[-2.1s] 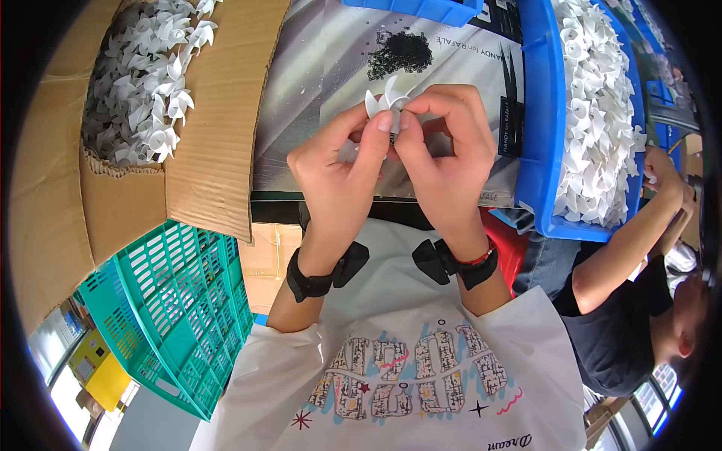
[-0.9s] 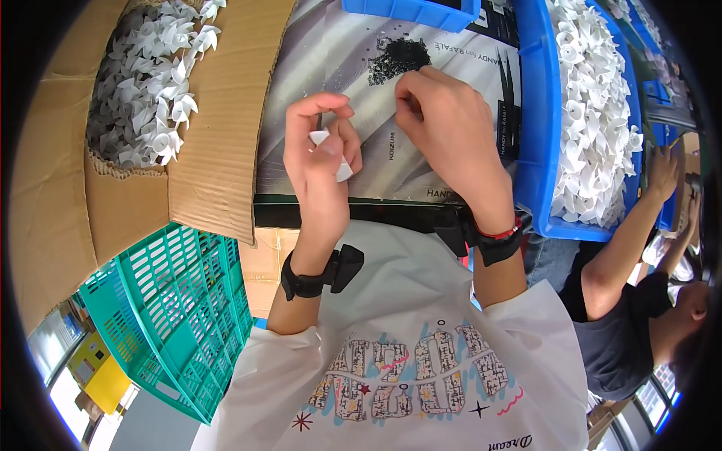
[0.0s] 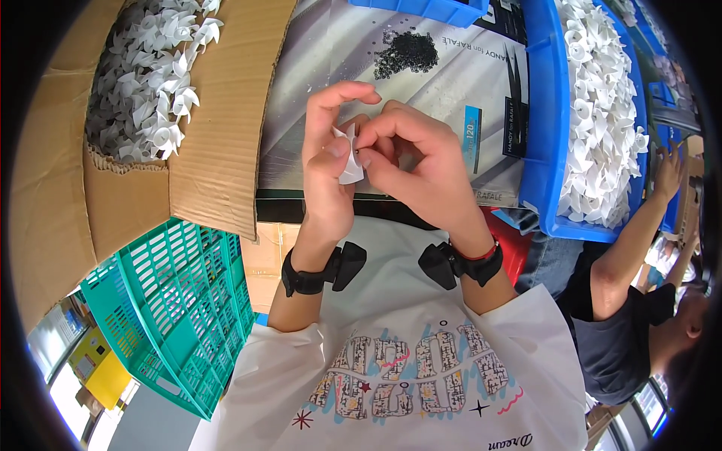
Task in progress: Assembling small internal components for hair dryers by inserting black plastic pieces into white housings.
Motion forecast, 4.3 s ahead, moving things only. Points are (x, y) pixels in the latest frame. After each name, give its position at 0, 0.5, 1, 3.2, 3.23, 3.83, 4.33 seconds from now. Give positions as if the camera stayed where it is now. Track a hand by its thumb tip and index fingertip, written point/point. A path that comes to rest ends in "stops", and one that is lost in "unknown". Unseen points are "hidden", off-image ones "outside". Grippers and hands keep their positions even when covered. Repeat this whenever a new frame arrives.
white plastic fan impeller: (349, 156) (393, 142) (649, 150) hidden hidden hidden hidden
white plastic fan impeller: hidden hidden hidden (393, 116) (393, 117) (395, 123) (405, 139)
left hand: (347, 144)/(360, 88) (360, 135)/(375, 87) (213, 50)/(188, 27) (401, 134)/(398, 92) (400, 135)/(398, 94) (398, 139)/(400, 96) (397, 148)/(407, 102)
right hand: (368, 160)/(363, 149) (407, 160)/(405, 144) (463, 97)/(454, 86) (412, 120)/(409, 108) (412, 119)/(409, 107) (413, 117)/(411, 108) (421, 124)/(419, 115)

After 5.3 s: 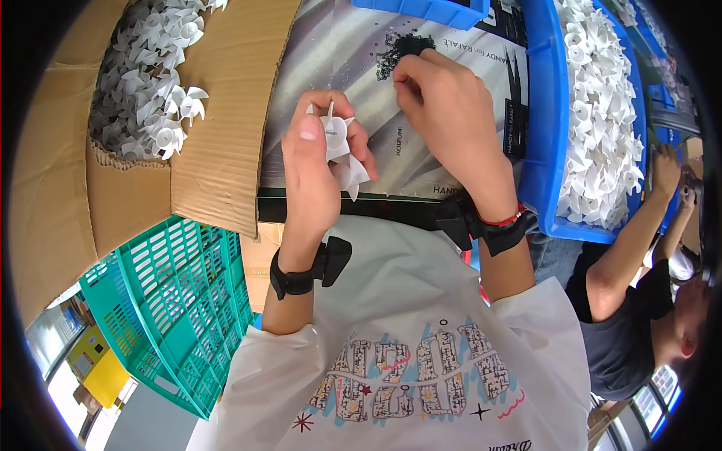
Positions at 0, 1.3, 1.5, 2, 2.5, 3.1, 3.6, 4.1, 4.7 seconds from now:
white plastic fan impeller: (332, 131) (367, 120) (643, 109) hidden hidden hidden hidden hidden hidden
white plastic fan impeller: (351, 175) (377, 172) (338, 162) (326, 161) (333, 163) (348, 169) (358, 177) (538, 156) hidden
left hand: (303, 105)/(351, 116) (372, 122)/(378, 107) (327, 110)/(317, 82) (316, 132)/(303, 83) (317, 139)/(311, 82) (331, 140)/(334, 84) (347, 138)/(352, 85) (340, 121)/(343, 88) (239, 130)/(215, 99)
right hand: (411, 87)/(409, 77) (398, 139)/(393, 125) (544, 85)/(514, 38) (413, 86)/(412, 82) (402, 114)/(399, 105) (368, 171)/(368, 160) (376, 176)/(374, 165) (510, 162)/(502, 133) (420, 79)/(417, 70)

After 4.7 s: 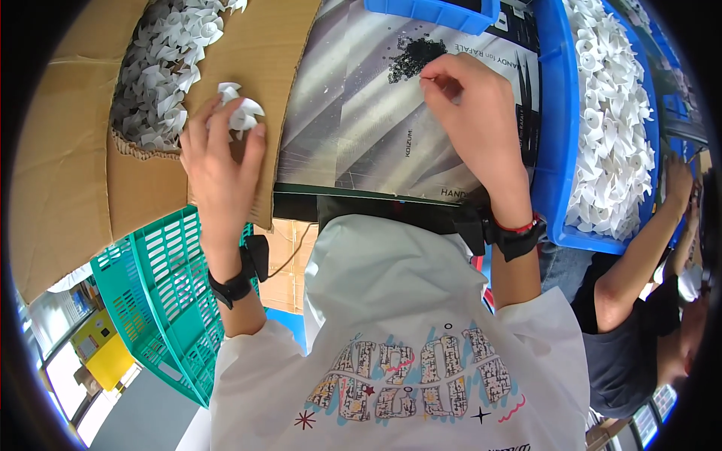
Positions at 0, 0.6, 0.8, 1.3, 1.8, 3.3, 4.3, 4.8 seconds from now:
white plastic fan impeller: (229, 94) (307, 102) (405, 124) (414, 126) (413, 124) (444, 113) (486, 105) hidden
white plastic fan impeller: (245, 115) (311, 143) (397, 163) (407, 169) (410, 168) (388, 133) (389, 136) (433, 138)
left hand: (256, 127)/(233, 96) (326, 144)/(300, 99) (396, 170)/(394, 118) (409, 175)/(405, 143) (407, 178)/(407, 141) (403, 144)/(380, 107) (393, 145)/(385, 108) (413, 162)/(420, 120)
right hand: (433, 82)/(429, 73) (434, 95)/(434, 87) (436, 121)/(436, 113) (432, 127)/(431, 120) (428, 123)/(428, 114) (451, 132)/(462, 117) (490, 122)/(490, 119) (477, 128)/(478, 119)

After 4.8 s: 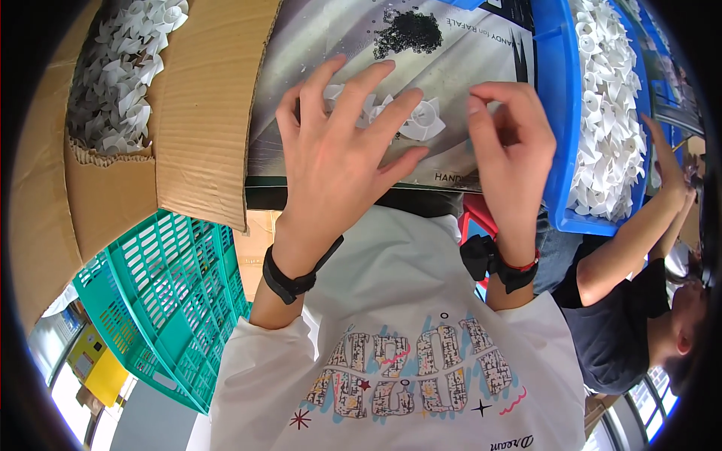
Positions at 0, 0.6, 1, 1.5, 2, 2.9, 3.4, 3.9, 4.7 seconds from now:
white plastic fan impeller: hidden hidden hidden hidden hidden (364, 124) (360, 117) (384, 115) (398, 121)
left hand: (401, 145)/(409, 100) (407, 138)/(411, 105) (407, 140)/(412, 106) (404, 141)/(410, 106) (404, 141)/(408, 108) (378, 142)/(364, 99) (372, 131)/(361, 87) (394, 133)/(386, 84) (402, 132)/(401, 83)
right hand: (471, 107)/(471, 97) (470, 122)/(473, 114) (478, 116)/(482, 108) (437, 130)/(437, 123) (438, 120)/(438, 113) (474, 64)/(464, 54) (409, 54)/(408, 43) (430, 88)/(432, 81) (412, 112)/(410, 103)

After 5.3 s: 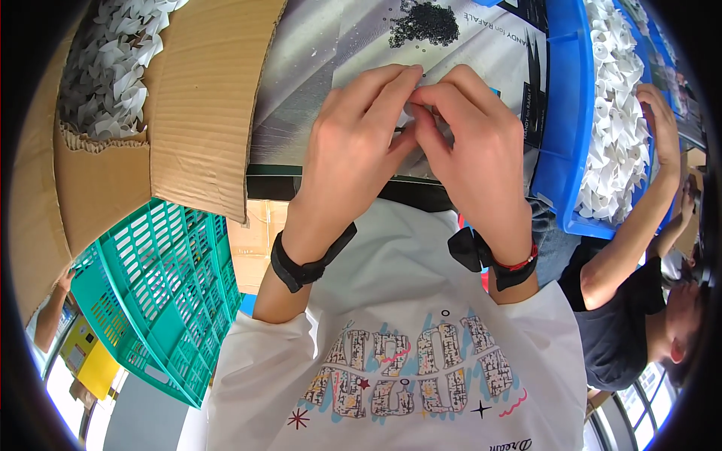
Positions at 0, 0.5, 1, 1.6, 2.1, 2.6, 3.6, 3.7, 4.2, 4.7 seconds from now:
white plastic fan impeller: (406, 116) (420, 88) hidden hidden hidden hidden hidden hidden hidden hidden
white plastic fan impeller: hidden (376, 115) (362, 117) (383, 121) (388, 113) (399, 126) hidden hidden hidden hidden
white plastic fan impeller: hidden hidden hidden hidden hidden hidden hidden hidden (340, 96) (358, 94)
left hand: (408, 126)/(415, 74) (399, 135)/(394, 65) (375, 135)/(367, 79) (385, 130)/(383, 52) (396, 134)/(396, 61) (402, 140)/(404, 66) (359, 110)/(387, 88) (359, 109)/(387, 85) (350, 100)/(345, 62) (379, 104)/(352, 67)
right hand: (430, 111)/(427, 99) (450, 91)/(442, 82) (438, 75)/(438, 68) (405, 130)/(404, 120) (407, 128)/(406, 116) (416, 125)/(410, 115) (453, 123)/(450, 113) (453, 123)/(448, 114) (425, 158)/(423, 148) (438, 52)/(443, 48)

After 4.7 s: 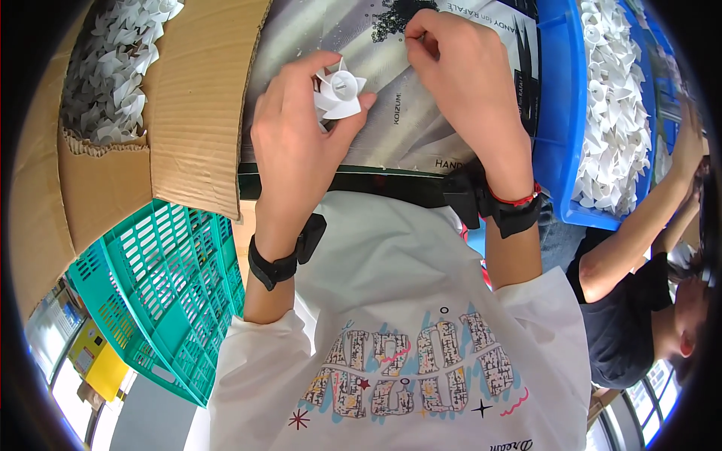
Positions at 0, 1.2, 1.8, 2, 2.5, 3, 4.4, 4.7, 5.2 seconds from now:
white plastic fan impeller: (342, 90) (365, 106) (413, 104) (403, 104) (393, 106) (662, 133) hidden hidden hidden
white plastic fan impeller: hidden hidden (357, 100) (345, 105) (336, 108) (324, 91) (336, 111) (336, 110) (562, 58)
left hand: (365, 99)/(334, 64) (372, 113)/(371, 68) (372, 98)/(369, 76) (365, 93)/(361, 72) (358, 93)/(352, 74) (357, 88)/(339, 64) (322, 89)/(340, 36) (323, 84)/(336, 36) (252, 91)/(330, 23)
right hand: (420, 43)/(425, 39) (391, 103)/(386, 98) (441, 103)/(438, 93) (423, 110)/(422, 101) (419, 104)/(418, 100) (434, 26)/(422, 22) (353, 117)/(352, 106) (354, 117)/(353, 106) (536, 62)/(518, 22)

